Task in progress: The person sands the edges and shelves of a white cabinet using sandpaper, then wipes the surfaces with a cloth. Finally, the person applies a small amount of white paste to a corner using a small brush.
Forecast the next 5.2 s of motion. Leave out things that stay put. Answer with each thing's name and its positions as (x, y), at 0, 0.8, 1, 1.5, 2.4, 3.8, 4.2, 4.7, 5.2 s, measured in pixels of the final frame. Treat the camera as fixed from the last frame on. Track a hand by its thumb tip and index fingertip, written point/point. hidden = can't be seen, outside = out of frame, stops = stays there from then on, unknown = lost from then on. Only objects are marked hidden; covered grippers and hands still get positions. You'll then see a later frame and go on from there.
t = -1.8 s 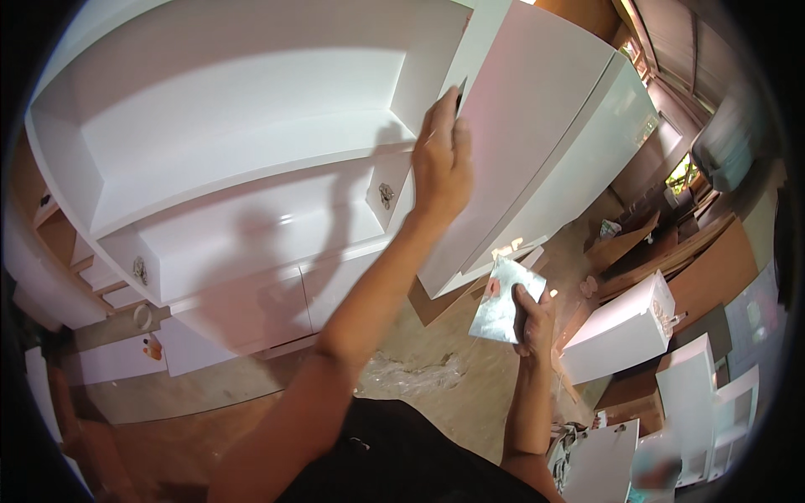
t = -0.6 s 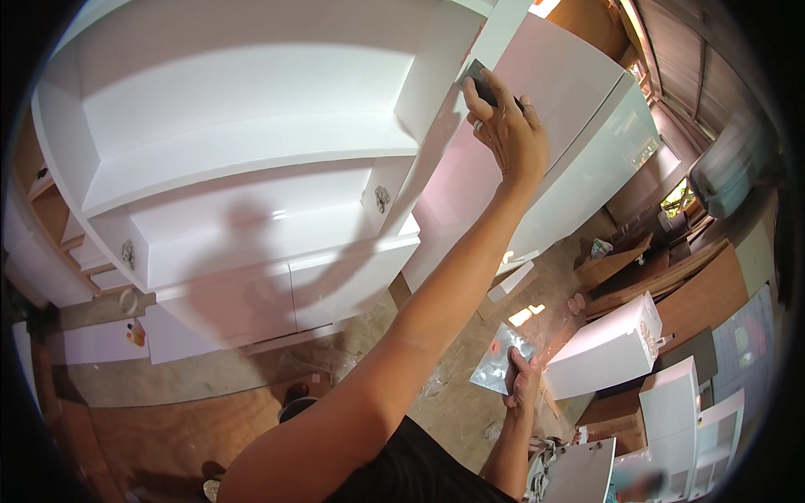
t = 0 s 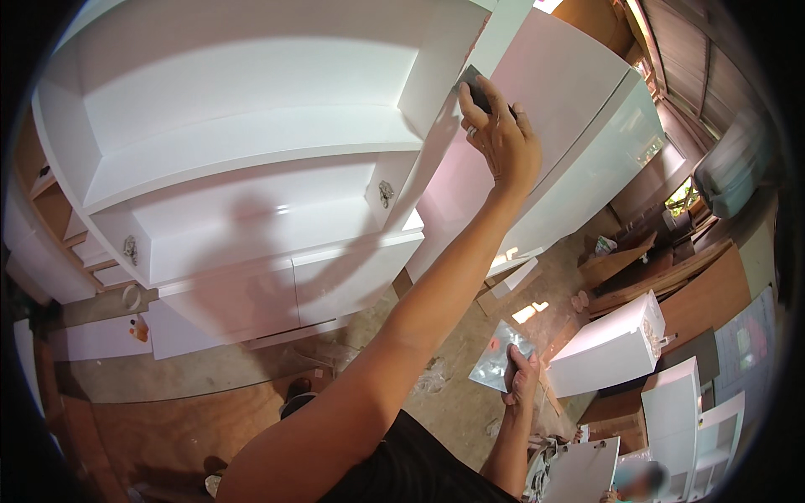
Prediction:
narrow metal putty scraper: (478, 91) (488, 301) (460, 265) (444, 103) (486, 39) (391, 78) (412, 73) (422, 89) (432, 79)
wide metal putty plate: (501, 357) (493, 314) (495, 318) (493, 340) (498, 343) (447, 325) (448, 328) (449, 333) (452, 334)
left hand: (515, 109)/(476, 81) (461, 333)/(492, 319) (435, 281)/(469, 277) (431, 133)/(455, 107) (473, 69)/(498, 49) (384, 79)/(383, 77) (396, 87)/(410, 72) (416, 109)/(427, 85) (427, 98)/(440, 72)
right hand: (514, 346)/(515, 341) (504, 298)/(492, 285) (510, 300)/(501, 287) (512, 321)/(503, 308) (513, 333)/(505, 319) (463, 316)/(456, 299) (463, 321)/(455, 306) (463, 325)/(455, 311) (470, 327)/(460, 314)

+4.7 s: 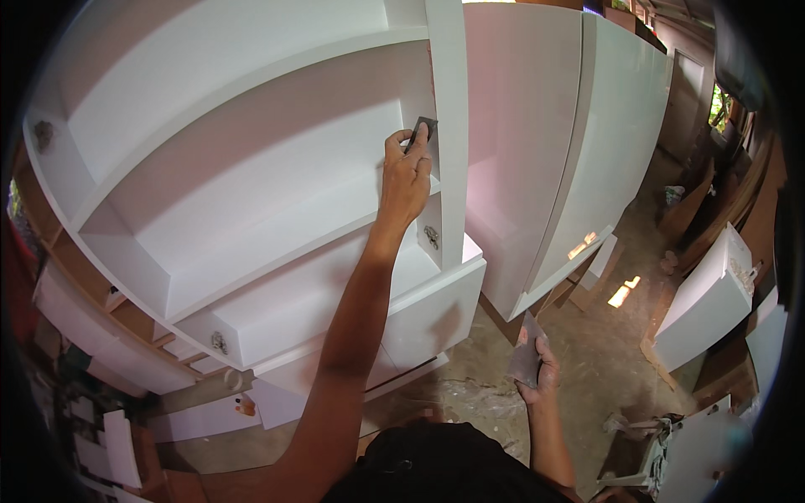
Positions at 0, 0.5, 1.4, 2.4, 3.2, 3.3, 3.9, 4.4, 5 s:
narrow metal putty scraper: (421, 135) (425, 123) (418, 73) (416, 58) (425, 225) (445, 280) (431, 273) (414, 74) (412, 57)
wide metal putty plate: (527, 351) (530, 351) (527, 353) (529, 356) (528, 361) (523, 360) (502, 355) (509, 361) (515, 364)
left hand: (424, 156)/(425, 129) (427, 142)/(428, 113) (424, 94)/(424, 67) (424, 78)/(418, 54) (431, 240)/(428, 209) (448, 292)/(453, 271) (423, 273)/(423, 279) (427, 87)/(421, 69) (424, 70)/(420, 53)
right hand: (538, 339)/(529, 327) (545, 339)/(535, 329) (541, 342)/(533, 333) (544, 345)/(535, 336) (541, 348)/(531, 339) (535, 345)/(525, 335) (512, 336)/(500, 317) (520, 348)/(511, 332) (529, 351)/(522, 337)

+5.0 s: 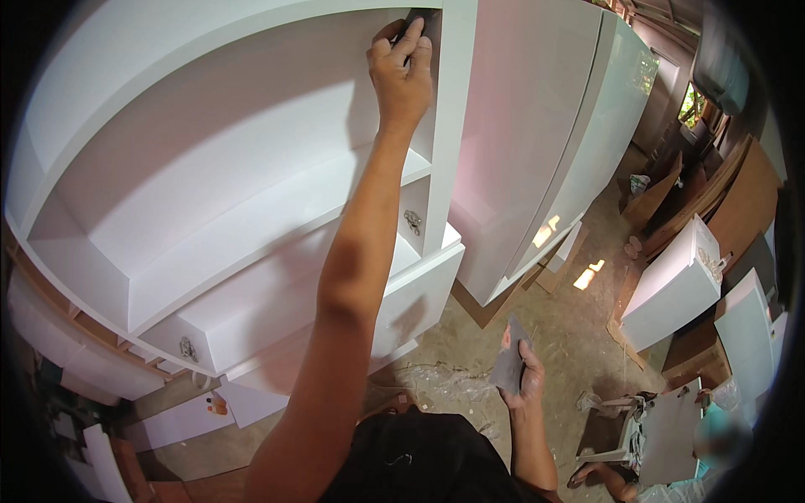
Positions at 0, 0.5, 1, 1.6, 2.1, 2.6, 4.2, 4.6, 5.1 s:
narrow metal putty scraper: (415, 28) (412, 27) (445, 104) (420, 340) (443, 293) (439, 320) (447, 293) (430, 148) (459, 118)
wide metal putty plate: (508, 356) (515, 351) (519, 344) (472, 335) (489, 283) (476, 303) (508, 298) (544, 315) (567, 350)
left hand: (427, 42)/(423, 25) (420, 38)/(414, 21) (435, 130)/(439, 105) (424, 337)/(413, 337) (437, 289)/(437, 295) (437, 348)/(444, 324) (428, 306)/(454, 304) (460, 173)/(439, 143) (503, 126)/(452, 110)
right hand: (522, 343)/(513, 328) (528, 339)/(518, 325) (533, 329)/(520, 315) (479, 316)/(461, 301) (492, 286)/(504, 264) (488, 297)/(470, 290) (519, 279)/(526, 258) (556, 300)/(559, 287) (579, 338)/(581, 327)

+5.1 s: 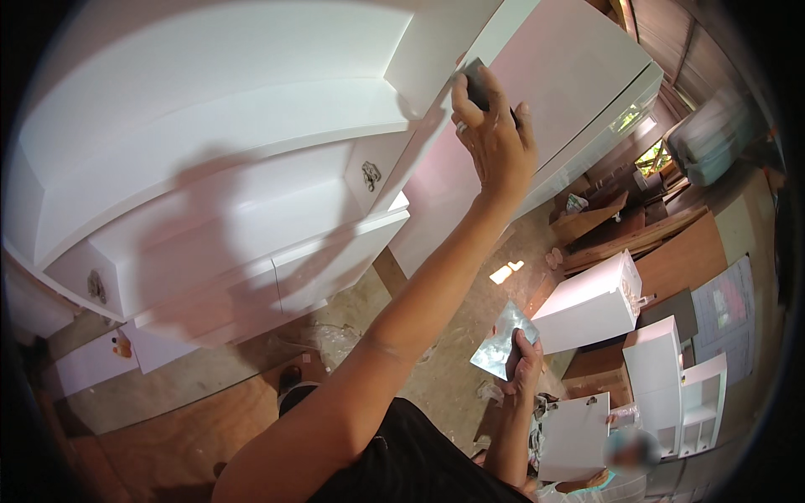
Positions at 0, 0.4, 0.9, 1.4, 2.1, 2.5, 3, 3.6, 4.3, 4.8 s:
narrow metal putty scraper: (478, 83) (464, 102) (456, 115) (543, 253) (433, 148) (400, 102) (414, 108) (394, 87) (429, 96) (456, 54)
wide metal putty plate: (503, 342) (496, 343) (492, 347) (509, 320) (499, 291) (479, 317) (478, 321) (487, 330) (491, 332) (479, 329)
left hand: (519, 108)/(475, 72) (505, 121)/(460, 88) (494, 131)/(452, 99) (515, 289)/(528, 242) (420, 173)/(430, 145) (374, 115)/(388, 103) (392, 122)/(414, 105) (389, 112)/(401, 91) (416, 118)/(430, 98) (436, 72)/(454, 54)
right hand: (518, 332)/(519, 322) (511, 332)/(511, 324) (506, 336)/(506, 328) (521, 315)/(510, 301) (521, 279)/(505, 263) (495, 307)/(482, 292) (494, 310)/(482, 297) (502, 320)/(492, 308) (506, 321)/(494, 310) (496, 318)/(484, 307)

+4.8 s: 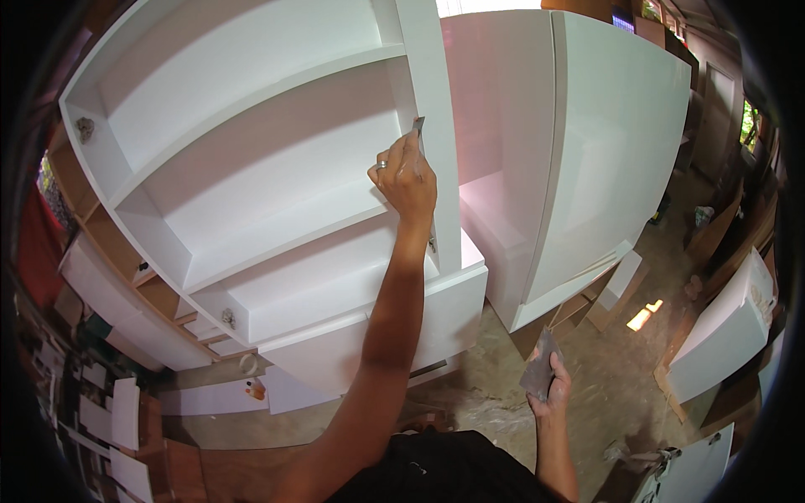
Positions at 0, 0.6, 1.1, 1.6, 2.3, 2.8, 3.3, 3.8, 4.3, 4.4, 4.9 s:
narrow metal putty scraper: (416, 133) (462, 323) (454, 314) (468, 311) (412, 292) (416, 273) (375, 153) (385, 35) (384, 44) stops
wide metal putty plate: (538, 366) (481, 356) (532, 308) (510, 336) (478, 306) (470, 296) (497, 283) (481, 333) (486, 340) (485, 341) (479, 337)
left hand: (410, 152)/(414, 134) (458, 314)/(465, 323) (449, 306)/(450, 301) (463, 315)/(465, 307) (392, 302)/(416, 299) (397, 292)/(423, 291) (346, 173)/(377, 160) (363, 43)/(383, 35) (365, 50)/(385, 42) stops
right hand: (554, 353)/(545, 344) (494, 338)/(479, 326) (551, 305)/(555, 292) (525, 323)/(521, 308) (493, 288)/(488, 274) (482, 277)/(479, 268) (509, 271)/(509, 260) (495, 319)/(495, 308) (500, 327)/(500, 317) (499, 327)/(499, 318) (493, 325)/(493, 315)

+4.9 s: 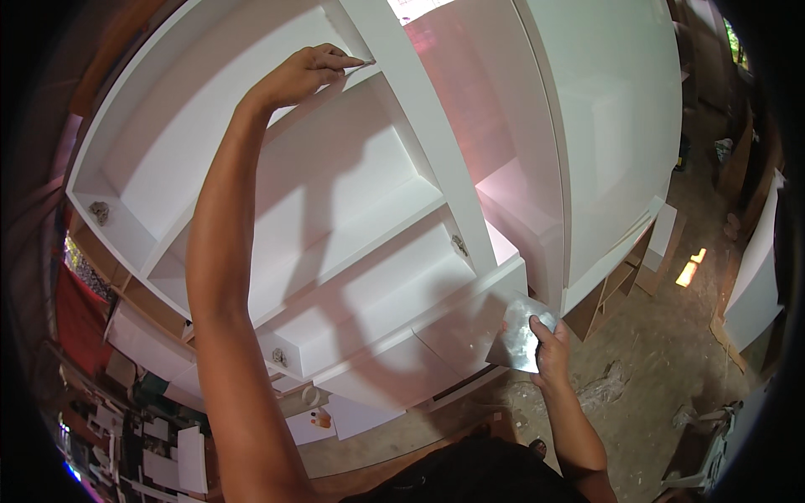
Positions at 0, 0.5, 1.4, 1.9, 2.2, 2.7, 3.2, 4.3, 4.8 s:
narrow metal putty scraper: (356, 65) (338, 60) (298, 52) (318, 43) (339, 51) (344, 50) (347, 52) (412, 243) (398, 246)
wide metal putty plate: (522, 333) (515, 304) (533, 308) (555, 328) (552, 332) (550, 335) (550, 335) (520, 330) (516, 315)
left hand: (334, 76)/(358, 67) (404, 217)/(422, 191) (303, 58)/(302, 52) (318, 36)/(315, 39) (341, 42)/(338, 45) (350, 44)/(342, 49) (351, 49)/(337, 56) (402, 226)/(412, 211) (410, 246)/(398, 230)
right hand: (533, 318)/(532, 307) (535, 288)/(521, 274) (553, 290)/(541, 276) (572, 314)/(562, 299) (567, 318)/(558, 304) (567, 318)/(558, 305) (563, 319)/(553, 307) (536, 313)/(520, 295) (530, 299)/(518, 282)

